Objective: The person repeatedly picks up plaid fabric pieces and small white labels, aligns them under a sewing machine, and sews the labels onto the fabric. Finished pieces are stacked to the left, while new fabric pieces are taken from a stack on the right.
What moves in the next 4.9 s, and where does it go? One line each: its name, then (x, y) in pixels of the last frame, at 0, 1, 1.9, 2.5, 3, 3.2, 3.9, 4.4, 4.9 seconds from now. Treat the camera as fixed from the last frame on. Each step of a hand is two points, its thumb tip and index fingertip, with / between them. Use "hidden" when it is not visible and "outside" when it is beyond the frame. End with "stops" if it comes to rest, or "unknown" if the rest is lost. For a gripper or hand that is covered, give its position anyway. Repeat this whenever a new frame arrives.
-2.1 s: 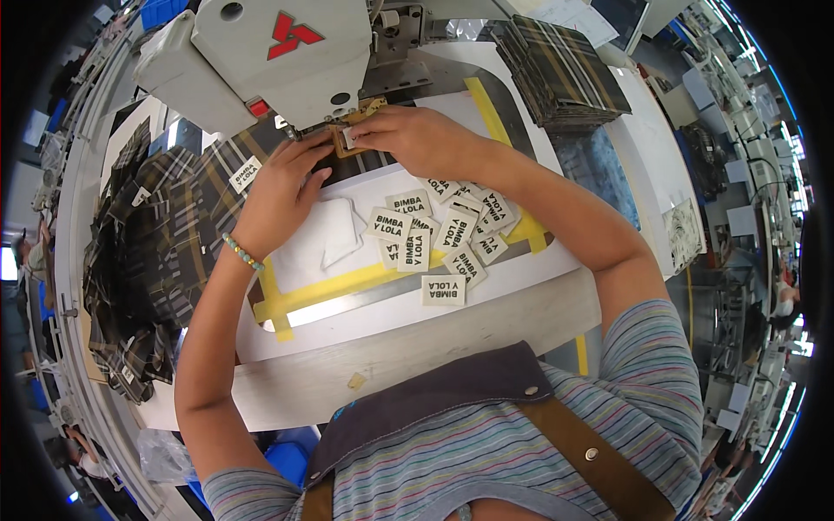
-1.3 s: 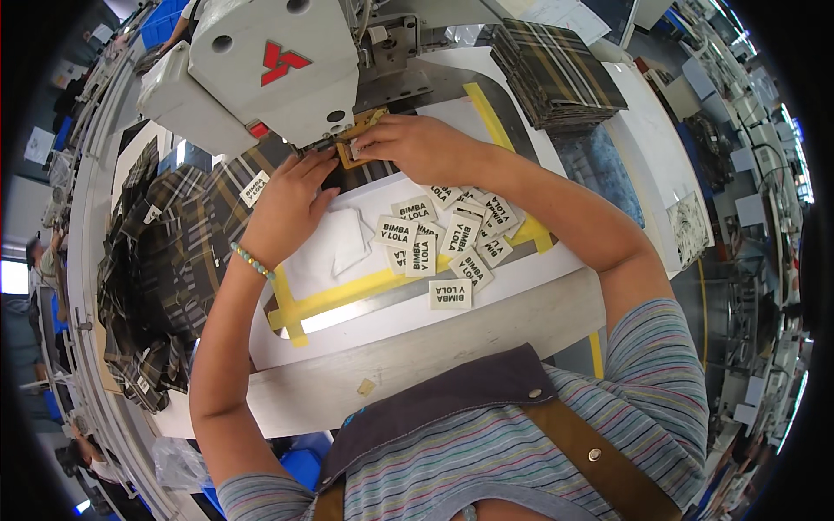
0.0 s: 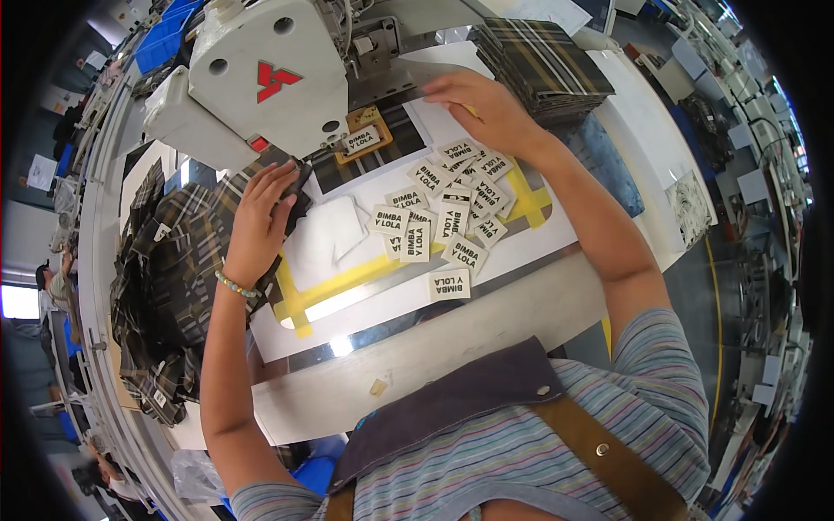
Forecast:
dark plaid fabric piece: (373, 147) (360, 163) (356, 158) (348, 160) (369, 158) (367, 158) (268, 199) (252, 191) (249, 189)
white BIMBA Y LOLA label: (362, 139) (346, 150) (340, 145) (342, 150) (342, 150) (354, 147) (251, 195) stops
white BIMBA Y LOLA label: (450, 284) (450, 284) (450, 284) (450, 284) (450, 284) (450, 284) (450, 284) (421, 331) hidden
left hand: (289, 200)/(296, 174) (333, 189)/(346, 160) (334, 179)/(347, 150) (306, 195)/(298, 169) (331, 182)/(319, 170) (326, 178)/(316, 172) (228, 237)/(228, 210) (261, 210)/(252, 177) (306, 206)/(314, 190)
right hand: (446, 108)/(425, 102) (454, 103)/(435, 98) (459, 111)/(440, 106) (405, 148)/(390, 139) (419, 158)/(419, 140) (425, 153)/(423, 145) (440, 250)/(425, 239) (453, 320)/(451, 311) (384, 250)/(381, 237)

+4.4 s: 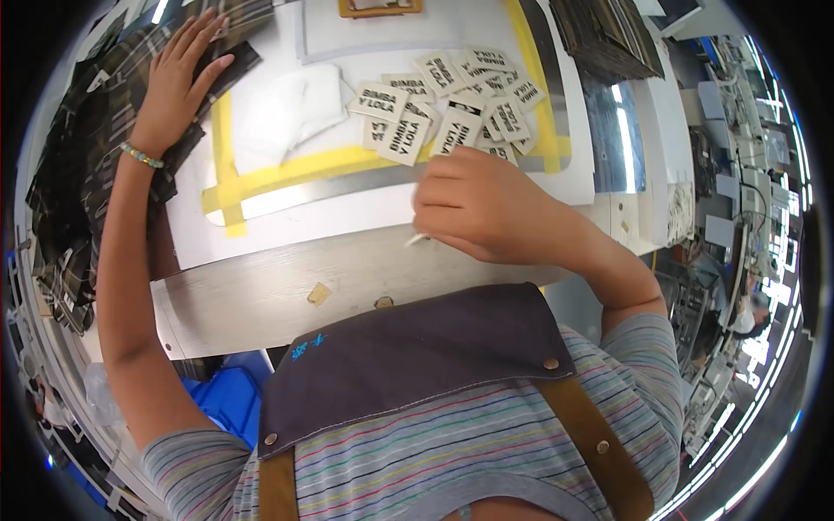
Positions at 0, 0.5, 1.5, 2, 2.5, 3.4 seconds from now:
thin white backing sheet: hidden (323, 95) (382, 30) (415, 47) (382, 15) (384, 7)
left hand: (218, 58)/(222, 16) (280, 49)/(296, 34) (363, 35)/(374, 40) (367, 71)/(375, 47) (379, 91)/(382, 37) (376, 91)/(374, 25)
right hand: (432, 233)/(433, 221) (373, 118)/(374, 101) (408, 68)/(398, 53) (439, 44)/(437, 42) (421, 8)/(420, 3) (402, 63)/(398, 23)

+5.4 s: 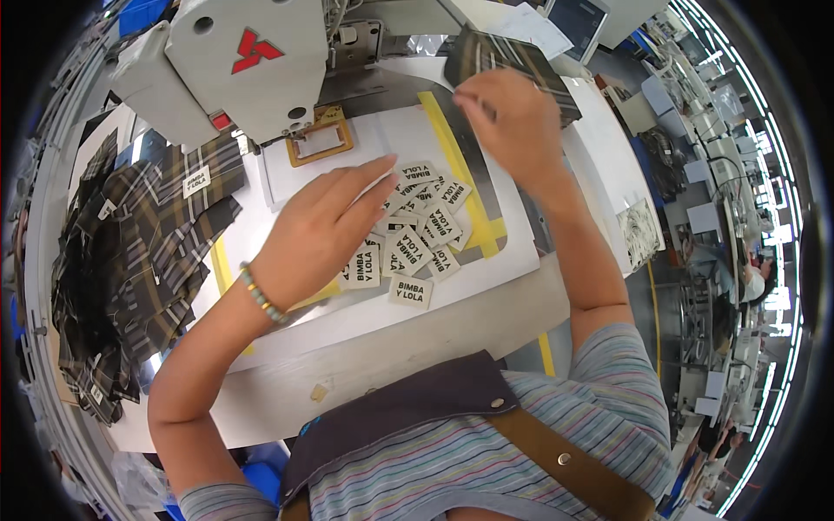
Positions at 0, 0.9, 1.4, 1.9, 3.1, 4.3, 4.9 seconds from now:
dark plaid fabric piece: (502, 63) (404, 121) (324, 150) (322, 153) (322, 153) (322, 153) (335, 160)
white BIMBA Y LOLA label: hidden (383, 198) (383, 198) (383, 198) (383, 199) (350, 156) (328, 145)
left hand: (362, 217)/(387, 182) (354, 184)/(362, 173) (270, 205)/(278, 191) (263, 226)/(272, 191) (274, 230)/(279, 197) (310, 192)/(309, 183) (310, 191)/(312, 159)
right hand: (467, 100)/(467, 94) (453, 160)/(450, 159) (380, 161)/(378, 155) (400, 185)/(385, 156) (385, 187)/(382, 174) (363, 146)/(362, 142) (329, 132)/(333, 127)

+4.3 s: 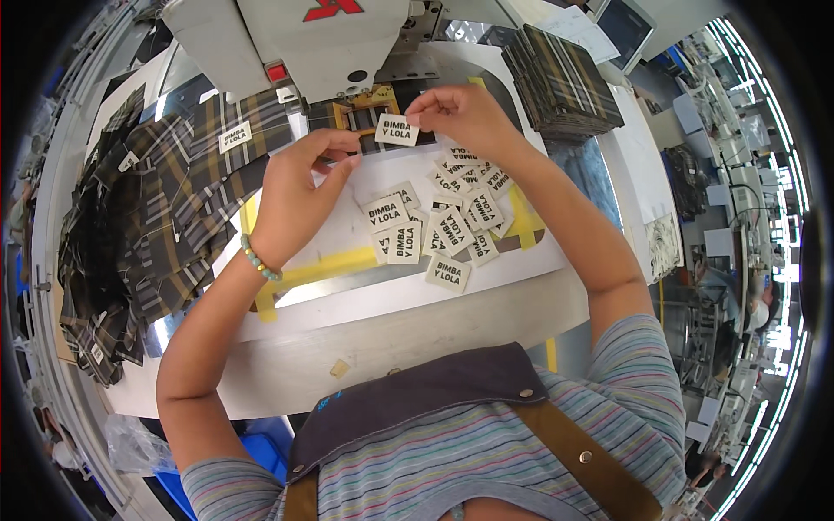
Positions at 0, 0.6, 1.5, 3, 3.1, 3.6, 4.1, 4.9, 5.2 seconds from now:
dark plaid fabric piece: (361, 122) (378, 132) (376, 136) (367, 139) (365, 139) (365, 141) (361, 137) (371, 117) (365, 125)
white BIMBA Y LOLA label: (396, 130) (373, 117) (370, 116) (360, 118) (360, 119) (361, 120) (360, 119) (368, 103) (360, 110)
left hand: (353, 161)/(353, 152) (351, 161)/(355, 129) (355, 162)/(355, 127) (332, 161)/(331, 125) (331, 162)/(330, 126) (328, 164)/(329, 127) (326, 162)/(327, 127) (312, 162)/(320, 128) (321, 160)/(331, 127)
right hand: (410, 122)/(407, 118) (373, 105)/(376, 100) (379, 106)/(378, 103) (391, 134)/(362, 127) (390, 133)/(362, 127) (388, 130)/(362, 129) (386, 122)/(358, 124) (486, 86)/(468, 71) (495, 78)/(477, 67)

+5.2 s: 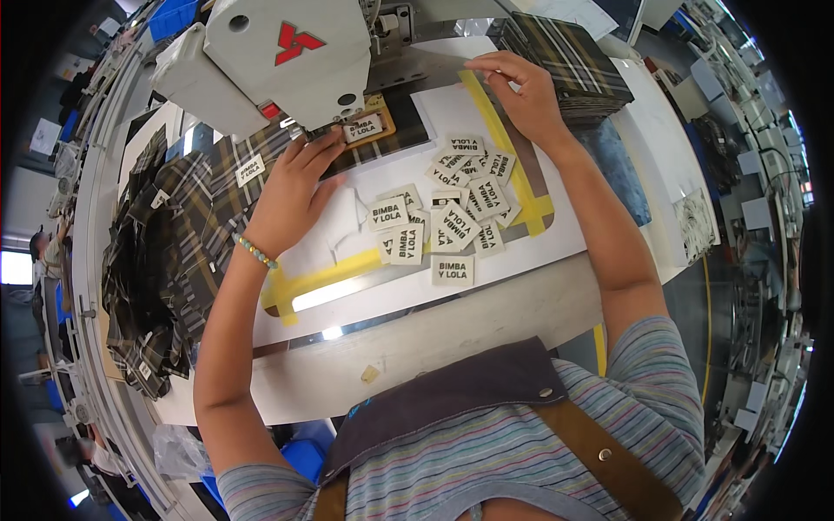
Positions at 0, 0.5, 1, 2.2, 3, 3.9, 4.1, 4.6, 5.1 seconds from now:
dark plaid fabric piece: (371, 141) (367, 150) (368, 153) (355, 139) (354, 151) (250, 160) (252, 158) (240, 165) (247, 169)
white BIMBA Y LOLA label: (364, 128) (357, 135) (355, 137) (349, 127) (357, 156) hidden hidden hidden (243, 174)
thin white backing sheet: hidden hidden hidden hidden (340, 233) (340, 233) (332, 236) (350, 217) (364, 194)
left hand: (334, 180)/(339, 148) (349, 171)/(356, 142) (348, 172)/(357, 141) (313, 176)/(302, 148) (304, 184)/(292, 179) (271, 181)/(258, 149) (266, 181)/(252, 152) (281, 189)/(281, 169) (319, 196)/(327, 178)
right hand: (488, 74)/(468, 66) (489, 77)/(470, 69) (485, 79)/(466, 74) (411, 145)/(399, 130) (425, 166)/(417, 158) (355, 257)/(342, 251) (344, 265)/(323, 263) (363, 233)/(348, 223) (368, 189)/(370, 186)

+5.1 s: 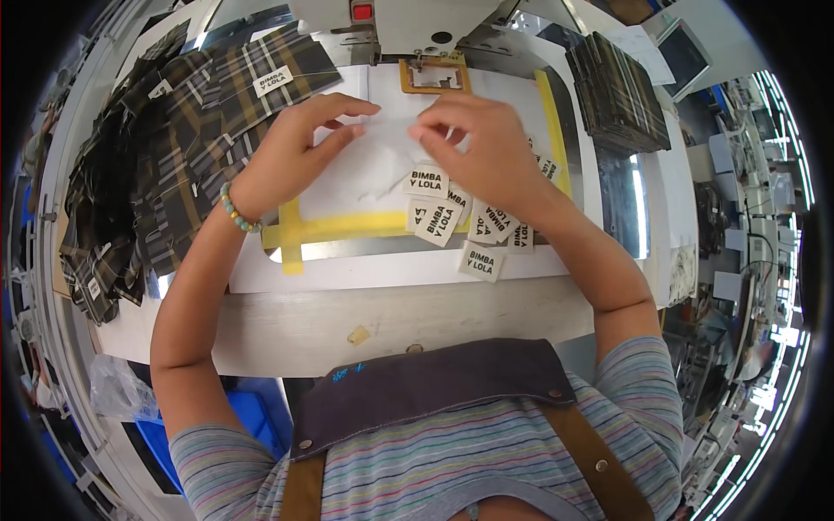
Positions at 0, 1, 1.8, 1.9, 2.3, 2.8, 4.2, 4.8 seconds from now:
thin white backing sheet: (388, 143) (442, 130) (428, 103) (427, 100) (426, 96) (427, 94) (455, 78) (455, 78)
dark plaid fabric piece: (627, 90) (627, 90) (627, 90) (627, 90) (627, 90) (627, 90) (584, 68) (518, 110)
left hand: (361, 126)/(373, 111) (411, 148)/(427, 108) (410, 159)/(415, 111) (411, 159)/(415, 110) (428, 166)/(429, 105) (428, 161)/(427, 98) (491, 150)/(541, 114) (468, 132)/(479, 122)
right hand: (420, 136)/(422, 134) (480, 114)/(476, 112) (458, 146)/(453, 106) (450, 148)/(448, 104) (443, 147)/(449, 103) (473, 132)/(475, 103) (577, 104)/(576, 97) (585, 135)/(593, 111)

